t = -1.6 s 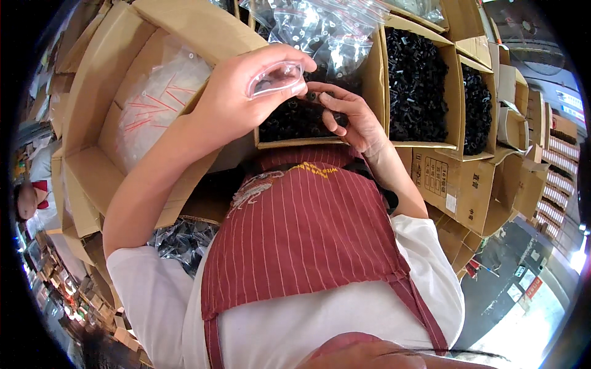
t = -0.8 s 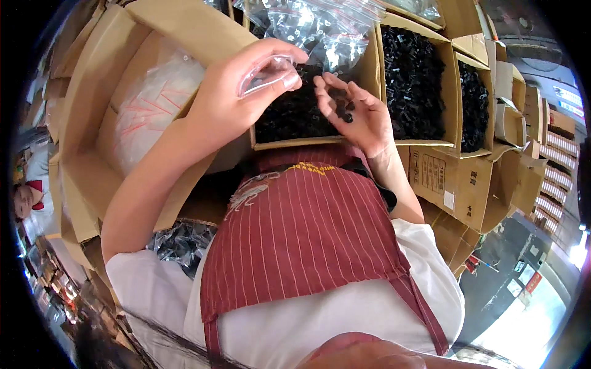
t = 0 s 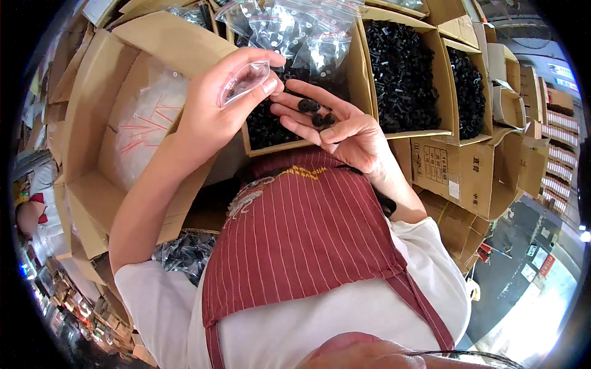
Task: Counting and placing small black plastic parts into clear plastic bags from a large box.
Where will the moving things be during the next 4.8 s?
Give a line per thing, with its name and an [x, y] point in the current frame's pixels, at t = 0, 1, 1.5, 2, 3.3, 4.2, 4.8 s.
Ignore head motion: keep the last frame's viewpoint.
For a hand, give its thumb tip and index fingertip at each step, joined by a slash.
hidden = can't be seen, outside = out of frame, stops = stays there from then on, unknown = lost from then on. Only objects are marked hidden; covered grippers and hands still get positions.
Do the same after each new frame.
small clear zip bag: [245, 84] [260, 93] [260, 80] [249, 75] [253, 97] [300, 44] [282, 45]
handful of small black plastic parts: [318, 113] [275, 80] hidden hidden hidden [286, 85] [269, 73]
left hand: [272, 83]/[283, 62] [289, 111]/[286, 82] [290, 101]/[289, 64] [278, 85]/[280, 57] [285, 110]/[292, 74] [282, 93]/[286, 66] [272, 83]/[278, 64]
right hand: [328, 139]/[290, 85] [238, 27]/[239, 55] [252, 27]/[216, 34] [293, 45]/[275, 26] [284, 83]/[268, 76] [359, 22]/[350, 18] [320, 47]/[324, 20]

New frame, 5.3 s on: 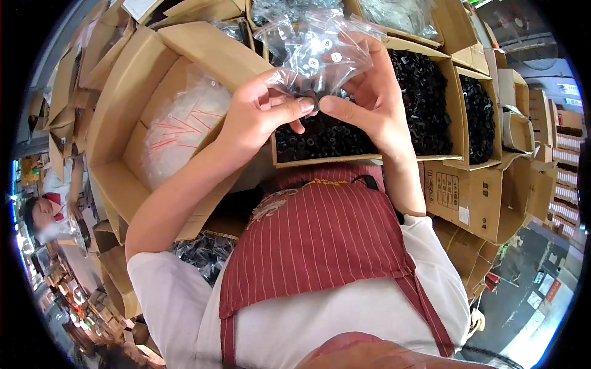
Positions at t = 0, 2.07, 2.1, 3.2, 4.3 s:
small clear zip bag: [319, 66] [320, 85] [322, 82] hidden hidden
small clear zip bag: hidden hidden hidden [277, 64] [312, 130]
left hand: [309, 104]/[310, 83] [213, 33]/[221, 32] [198, 36]/[200, 39] [268, 47]/[268, 38] [314, 110]/[304, 110]
right hand: [324, 102]/[345, 36] [332, 72]/[329, 68] [333, 67]/[330, 61] [304, 98]/[292, 77] [325, 139]/[317, 112]

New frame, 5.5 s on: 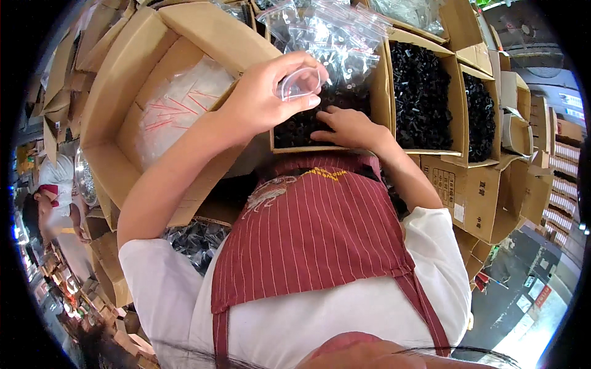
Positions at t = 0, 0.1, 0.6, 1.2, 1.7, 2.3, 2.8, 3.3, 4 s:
small clear zip bag: [300, 85] [300, 86] [294, 76] [295, 78] [294, 80] [296, 79] [288, 73] [289, 74] [302, 95]
handful of small black plastic parts: hidden hidden [339, 114] [334, 119] [333, 120] [355, 120] [345, 115] [345, 118] [377, 87]
left hand: [317, 100]/[324, 79] [318, 102]/[324, 83] [316, 85]/[322, 71] [315, 86]/[324, 68] [315, 90]/[326, 71] [314, 87]/[326, 64] [315, 91]/[325, 55] [313, 89]/[325, 55] [321, 114]/[321, 102]
right hand: [315, 135]/[323, 118] [317, 141]/[326, 125] [363, 82]/[326, 104] [351, 120]/[323, 107] [341, 119]/[321, 108] [352, 99]/[336, 110] [363, 97]/[323, 93] [362, 124]/[320, 96] [380, 32]/[372, 74]

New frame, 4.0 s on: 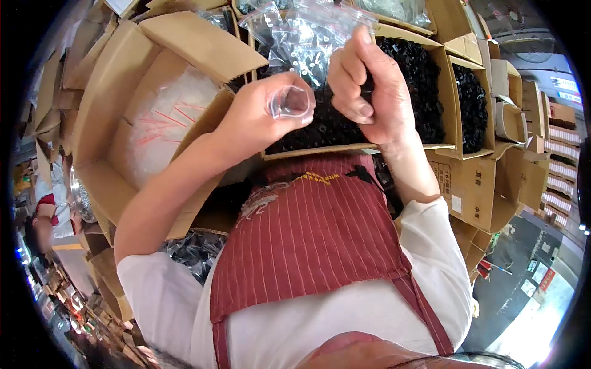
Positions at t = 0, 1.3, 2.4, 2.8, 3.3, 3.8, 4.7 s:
small clear zip bag: [290, 101] [293, 79] [309, 82] [309, 82] [309, 82] hidden hidden
small clear zip bag: hidden hidden [185, 79] [207, 46] [294, 41] [300, 101] [292, 137]
left hand: [310, 118]/[309, 106] [167, 61]/[160, 57] [167, 57]/[170, 58] [165, 13]/[173, 19] [236, 32]/[234, 23] [292, 95]/[291, 87] [303, 99]/[287, 109]
right hand: [366, 32]/[360, 75] [301, 70]/[300, 65] [324, 60]/[316, 49] [303, 67]/[305, 30] [341, 52]/[334, 44] [322, 93]/[323, 65] [312, 140]/[300, 105]

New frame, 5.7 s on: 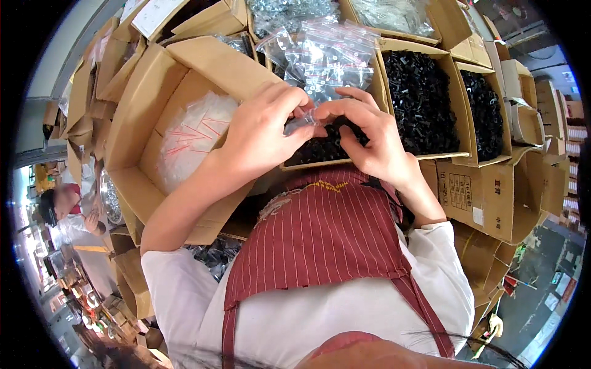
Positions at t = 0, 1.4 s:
small clear zip bag: [305, 121] [297, 111]
left hand: [312, 129]/[305, 107] [306, 112]/[302, 98]
right hand: [352, 133]/[323, 117] [319, 150]/[323, 140]

